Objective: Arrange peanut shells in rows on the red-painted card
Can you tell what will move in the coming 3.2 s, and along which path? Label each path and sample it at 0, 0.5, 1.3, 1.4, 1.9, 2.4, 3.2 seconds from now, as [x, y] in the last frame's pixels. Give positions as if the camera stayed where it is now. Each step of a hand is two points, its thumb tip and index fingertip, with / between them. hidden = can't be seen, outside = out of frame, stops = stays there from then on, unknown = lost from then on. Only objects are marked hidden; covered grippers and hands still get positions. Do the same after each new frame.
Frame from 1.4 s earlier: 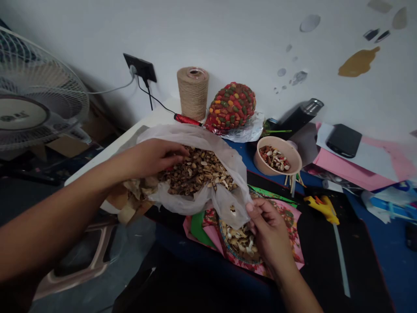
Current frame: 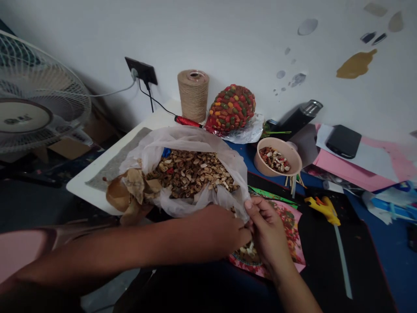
left hand: [236, 241]/[237, 244] [193, 167]/[194, 167] [195, 162]/[195, 163] [197, 171]/[197, 172] [234, 237]/[232, 238] [183, 177]/[187, 177] [198, 200]/[202, 207]
right hand: [247, 201]/[246, 208] [248, 202]/[248, 210] [246, 202]/[246, 210] [248, 201]/[248, 210] [249, 201]/[249, 209] [249, 202]/[248, 210] [249, 213]/[248, 222]

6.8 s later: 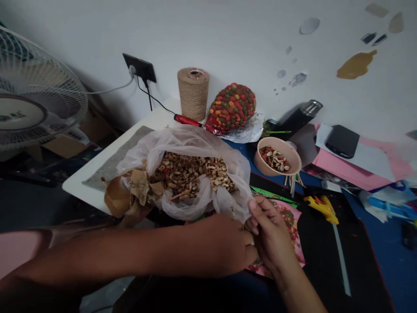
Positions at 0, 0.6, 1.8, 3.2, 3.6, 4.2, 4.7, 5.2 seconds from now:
left hand: [245, 255]/[243, 252] [195, 145]/[197, 142] [207, 157]/[207, 159] [218, 205]/[221, 208] [196, 165]/[198, 164] [202, 170]/[202, 170] [194, 165]/[197, 167] [200, 168]/[196, 168]

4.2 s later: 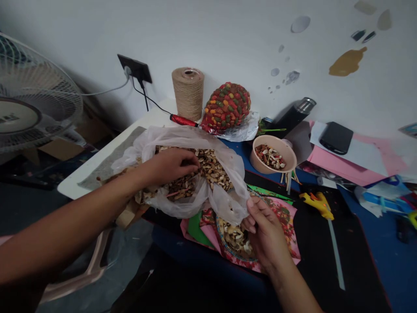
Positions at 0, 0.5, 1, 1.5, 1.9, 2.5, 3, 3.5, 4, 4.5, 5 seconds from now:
left hand: [197, 168]/[198, 169] [190, 165]/[193, 166] [195, 167]/[192, 167] [226, 235]/[224, 233] [207, 171]/[206, 173] [202, 168]/[200, 168] [197, 171]/[197, 171] [200, 171]/[207, 163] [204, 175]/[205, 171] [203, 174]/[198, 170] [198, 173]/[202, 172]

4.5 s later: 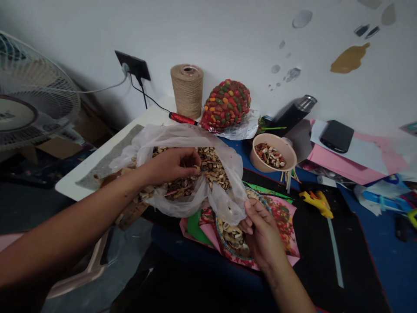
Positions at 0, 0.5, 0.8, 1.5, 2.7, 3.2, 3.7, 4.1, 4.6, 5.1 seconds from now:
left hand: [202, 173]/[197, 168] [197, 172]/[201, 171] [199, 168]/[200, 166] [210, 160]/[212, 160] [193, 149]/[196, 138] [197, 146]/[198, 136] [189, 159]/[189, 160] [187, 158]/[190, 160] [197, 180]/[199, 181] [239, 229]/[238, 232]

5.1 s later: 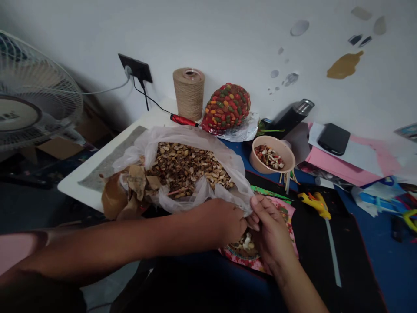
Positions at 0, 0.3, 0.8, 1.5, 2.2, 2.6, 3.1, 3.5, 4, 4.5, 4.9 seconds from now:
left hand: [239, 228]/[238, 231] [210, 202]/[209, 206] [190, 167]/[192, 169] [194, 174]/[195, 175] [211, 205]/[209, 208] [191, 187]/[191, 188] [195, 185]/[195, 186] [239, 236]/[237, 234] [184, 152]/[187, 145] [197, 178]/[210, 169] [170, 178]/[185, 186]

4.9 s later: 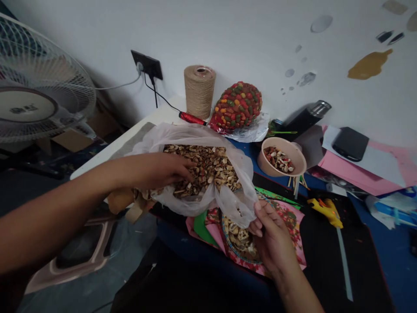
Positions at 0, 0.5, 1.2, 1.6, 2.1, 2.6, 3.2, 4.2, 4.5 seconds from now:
left hand: [178, 176]/[192, 184] [217, 155]/[218, 155] [215, 164]/[214, 162] [226, 219]/[232, 218] [218, 188]/[223, 189] [194, 158]/[196, 162] [195, 161]/[195, 159] [218, 226]/[218, 231] [226, 228]/[228, 231]
right hand: [255, 203]/[252, 208] [257, 203]/[254, 209] [256, 202]/[252, 207] [259, 202]/[257, 209] [261, 205]/[258, 211] [257, 203]/[254, 209] [254, 202]/[251, 209] [256, 204]/[252, 208] [263, 204]/[261, 211]

